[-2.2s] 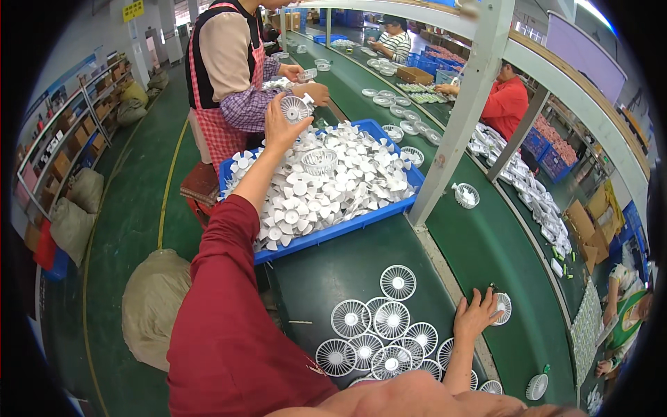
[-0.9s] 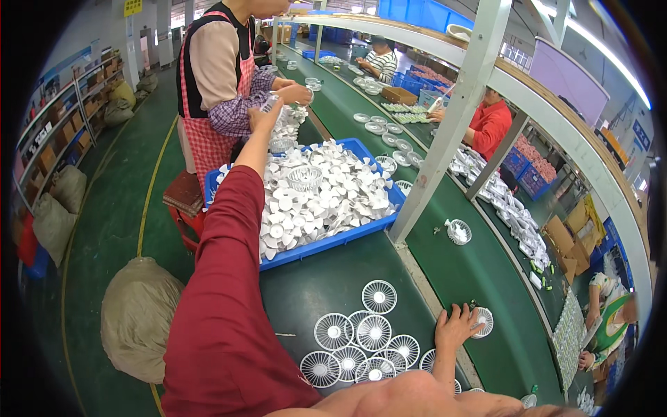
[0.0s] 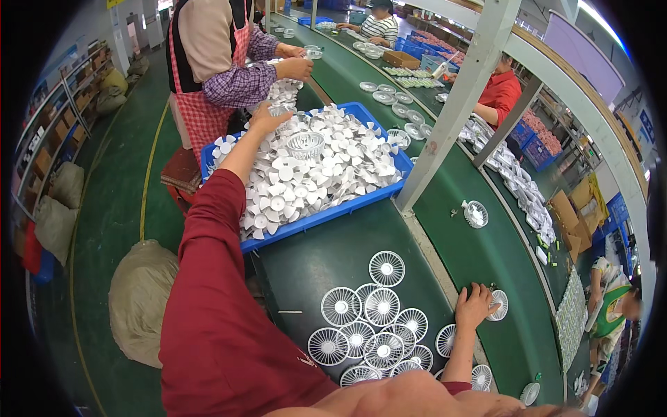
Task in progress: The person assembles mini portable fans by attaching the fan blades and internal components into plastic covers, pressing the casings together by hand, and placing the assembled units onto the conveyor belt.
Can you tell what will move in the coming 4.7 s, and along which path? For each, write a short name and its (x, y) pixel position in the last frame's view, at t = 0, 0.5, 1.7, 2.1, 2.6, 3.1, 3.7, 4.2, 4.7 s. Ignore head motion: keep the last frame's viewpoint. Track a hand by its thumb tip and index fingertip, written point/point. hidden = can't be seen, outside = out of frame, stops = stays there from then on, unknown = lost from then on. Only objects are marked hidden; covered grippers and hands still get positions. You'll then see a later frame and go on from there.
white fan body with blades: hidden (434, 188) (434, 188) (444, 204) (444, 217) (443, 243) (422, 222) (419, 213) (422, 234)
white fan body with blades: (476, 214) (476, 214) (476, 214) (476, 214) (500, 256) (489, 262) (431, 252) (429, 254) hidden
white round fan grille: (387, 268) (387, 268) (387, 268) (387, 268) (387, 268) (387, 268) (387, 268) (378, 266) (437, 257)
left hand: (290, 116)/(265, 104) (273, 117)/(264, 108) (417, 169)/(414, 168) (431, 198)/(441, 196) (448, 215)/(454, 212) (429, 243)/(437, 225) (404, 199)/(423, 207) (399, 194)/(422, 195) (414, 209)/(433, 217)

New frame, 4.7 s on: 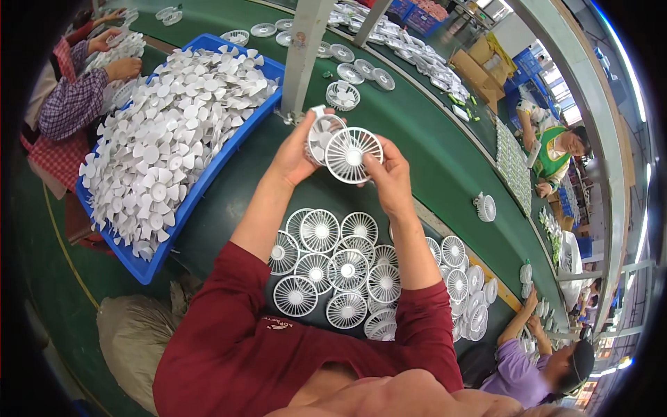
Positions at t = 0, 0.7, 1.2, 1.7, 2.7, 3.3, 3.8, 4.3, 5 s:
white fan body with blades: (326, 139) (350, 147) (488, 215) stops
white fan body with blades: hidden hidden (323, 151) (307, 163) stops
white round fan grille: (354, 155) (356, 152) (490, 215) stops
white fan body with blades: (343, 96) (343, 96) (343, 96) (400, 118) (348, 134) (212, 97) (72, 255) (441, 162) (476, 184)
white round fan grille: (384, 79) (384, 79) (384, 79) (432, 106) (376, 124) (245, 92) (71, 248) (440, 159) (478, 184)
white round fan grille: hidden (376, 81) (376, 81) (376, 81) (376, 81) (376, 81) (376, 81) (376, 81) (430, 125)
left hand: (305, 112)/(331, 112) (330, 129)/(345, 129) (322, 159)/(315, 150) (352, 111)/(341, 104) (323, 115)/(334, 112) (331, 108)/(327, 99) (337, 114)/(328, 98) (344, 162)/(341, 147) (333, 167)/(330, 155)
right hand: (359, 157)/(360, 139) (344, 160)/(353, 131) (420, 148)/(433, 134) (387, 108)/(401, 102) (354, 133)/(360, 100) (342, 119)/(341, 100) (319, 114)/(320, 104) (444, 157)/(458, 153) (404, 118)/(417, 113)

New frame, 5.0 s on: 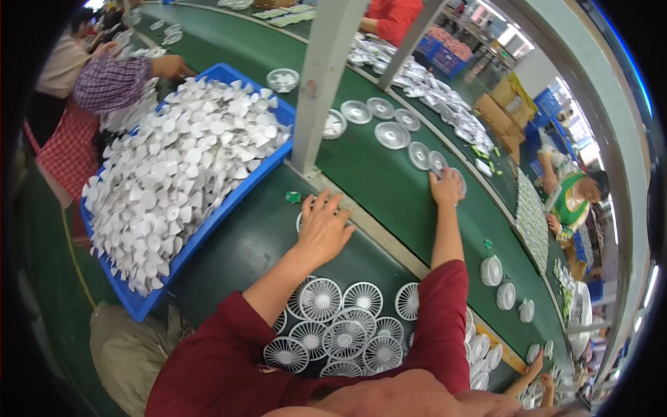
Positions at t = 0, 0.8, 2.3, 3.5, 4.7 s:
white round fan grille: (455, 183) (367, 238) (346, 260) (346, 260) hidden
stack of white fan grilles: (407, 119) (407, 119) (418, 139) (420, 214) (441, 356)
white fan body with blades: (331, 123) (331, 123) (331, 123) (331, 123) (434, 211)
left hand: (348, 229)/(346, 215) (336, 209)/(330, 205) (334, 207)/(333, 201) (331, 200)/(329, 194) (410, 192)/(391, 187)
right hand: (429, 175)/(444, 170) (388, 250)/(386, 236) (405, 142)/(418, 132) (401, 226)/(417, 200) (400, 337)/(406, 318)

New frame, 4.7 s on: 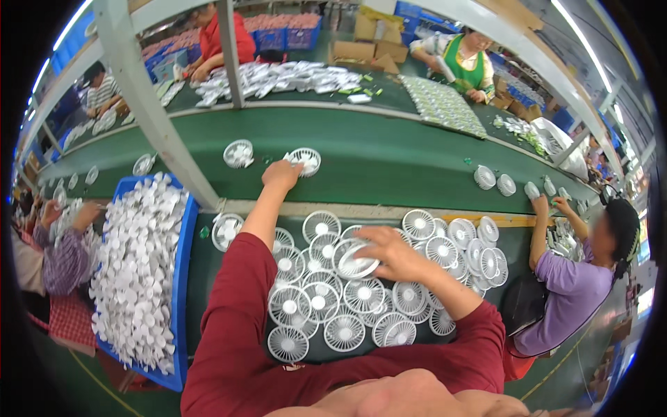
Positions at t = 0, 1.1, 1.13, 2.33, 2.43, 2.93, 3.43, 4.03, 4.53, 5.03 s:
white fan body with blades: (304, 162) (324, 175) (319, 174) (222, 212) (216, 215) (420, 186) stops
white round fan grille: hidden (336, 196) (332, 194) (214, 213) (210, 214) (421, 184) stops
white fan body with blades: (239, 153) (239, 153) (239, 153) (239, 153) (239, 153) (294, 151) (295, 169) (264, 209) (271, 200) (277, 194)
white round fan grille: (321, 227) (321, 227) (321, 227) (321, 227) (321, 227) (321, 227) (321, 225) (267, 209) (271, 200) (277, 192)
left hand: (297, 163)/(284, 170) (309, 169)/(303, 171) (305, 168)/(300, 170) (243, 209)/(226, 192) (243, 209)/(223, 194) (298, 163)/(295, 142) (296, 158)/(295, 153) (242, 194)/(265, 183) (240, 201)/(246, 195) (243, 200)/(250, 194)
right hand: (366, 272)/(355, 253) (333, 193)/(332, 185) (332, 191)/(331, 182) (251, 202)/(241, 183) (249, 202)/(235, 182) (364, 184)/(368, 164) (320, 226)/(325, 208) (269, 230)/(272, 204) (256, 234)/(248, 188) (258, 225)/(252, 189)

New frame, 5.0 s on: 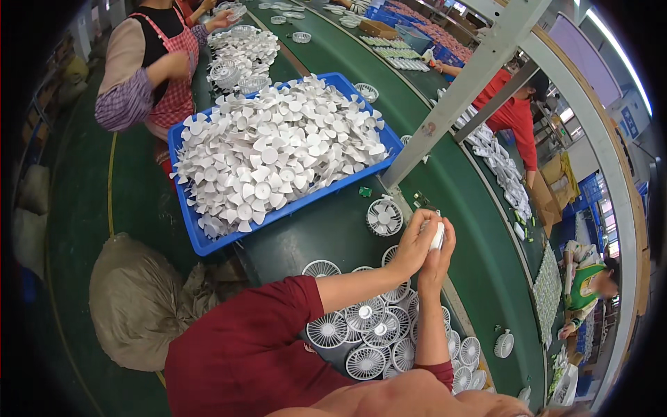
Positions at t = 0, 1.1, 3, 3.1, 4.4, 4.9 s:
white fan body with blades: (385, 217) (386, 216) (462, 264) (469, 269) (502, 322) (502, 322)
white fan body with blades: (435, 235) (499, 348) stops
white round fan grille: (440, 236) (505, 349) stops
white round fan grille: (395, 260) (395, 262) (466, 265) (472, 270) (504, 322) (504, 322)
white fan body with blades: (407, 142) (407, 142) (407, 142) (407, 142) (448, 256) (436, 257)
white round fan grille: hidden hidden hidden hidden (464, 265) (441, 259)
left hand: (432, 220)/(436, 220) (375, 203)/(370, 199) (450, 252)/(450, 242) (451, 256)/(452, 242) (437, 228)/(445, 236) (443, 230)/(452, 239)
right hand: (431, 250)/(442, 221) (395, 263)/(403, 245) (457, 263)/(469, 249) (465, 268)/(480, 257) (461, 259)/(475, 243) (422, 266)/(455, 236)

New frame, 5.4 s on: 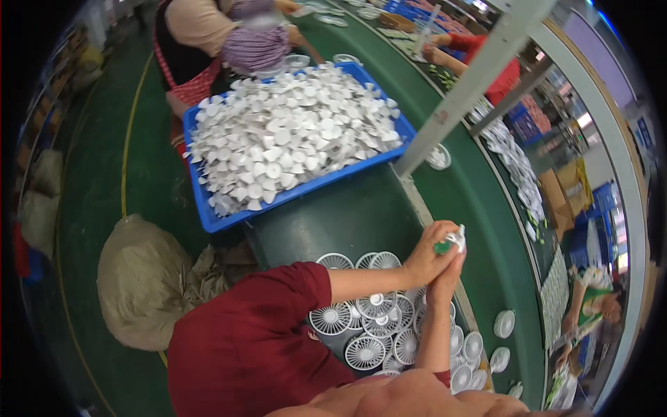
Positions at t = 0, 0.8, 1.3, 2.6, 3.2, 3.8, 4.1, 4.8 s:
white fan body with blades: (455, 241) (505, 340) stops
white round fan grille: (462, 242) (507, 340) stops
white fan body with blades: (438, 156) (450, 181) (444, 217) (459, 245) (483, 283) (496, 301) stops
white round fan grille: hidden (408, 299) (416, 293) (466, 248) (484, 284) (498, 302) stops
white round fan grille: hidden (359, 267) (359, 267) (359, 267) (359, 267) (372, 258) (416, 252) (431, 262)
white round fan grille: hidden hidden (437, 329) (437, 329) (437, 329) (435, 322) (442, 316) (445, 318)
left hand: (455, 249)/(454, 229) (448, 198)/(441, 192) (445, 204)/(443, 197) (456, 246)/(456, 230) (457, 247)/(464, 220) (356, 283)/(376, 259) (398, 272)/(417, 257) (319, 329)/(345, 299)
right hand: (456, 253)/(453, 234) (407, 306)/(424, 280) (437, 297)/(445, 291) (451, 247)/(465, 234) (482, 281)/(502, 275) (410, 329)/(437, 313) (417, 317)/(444, 306) (420, 316)/(447, 306)

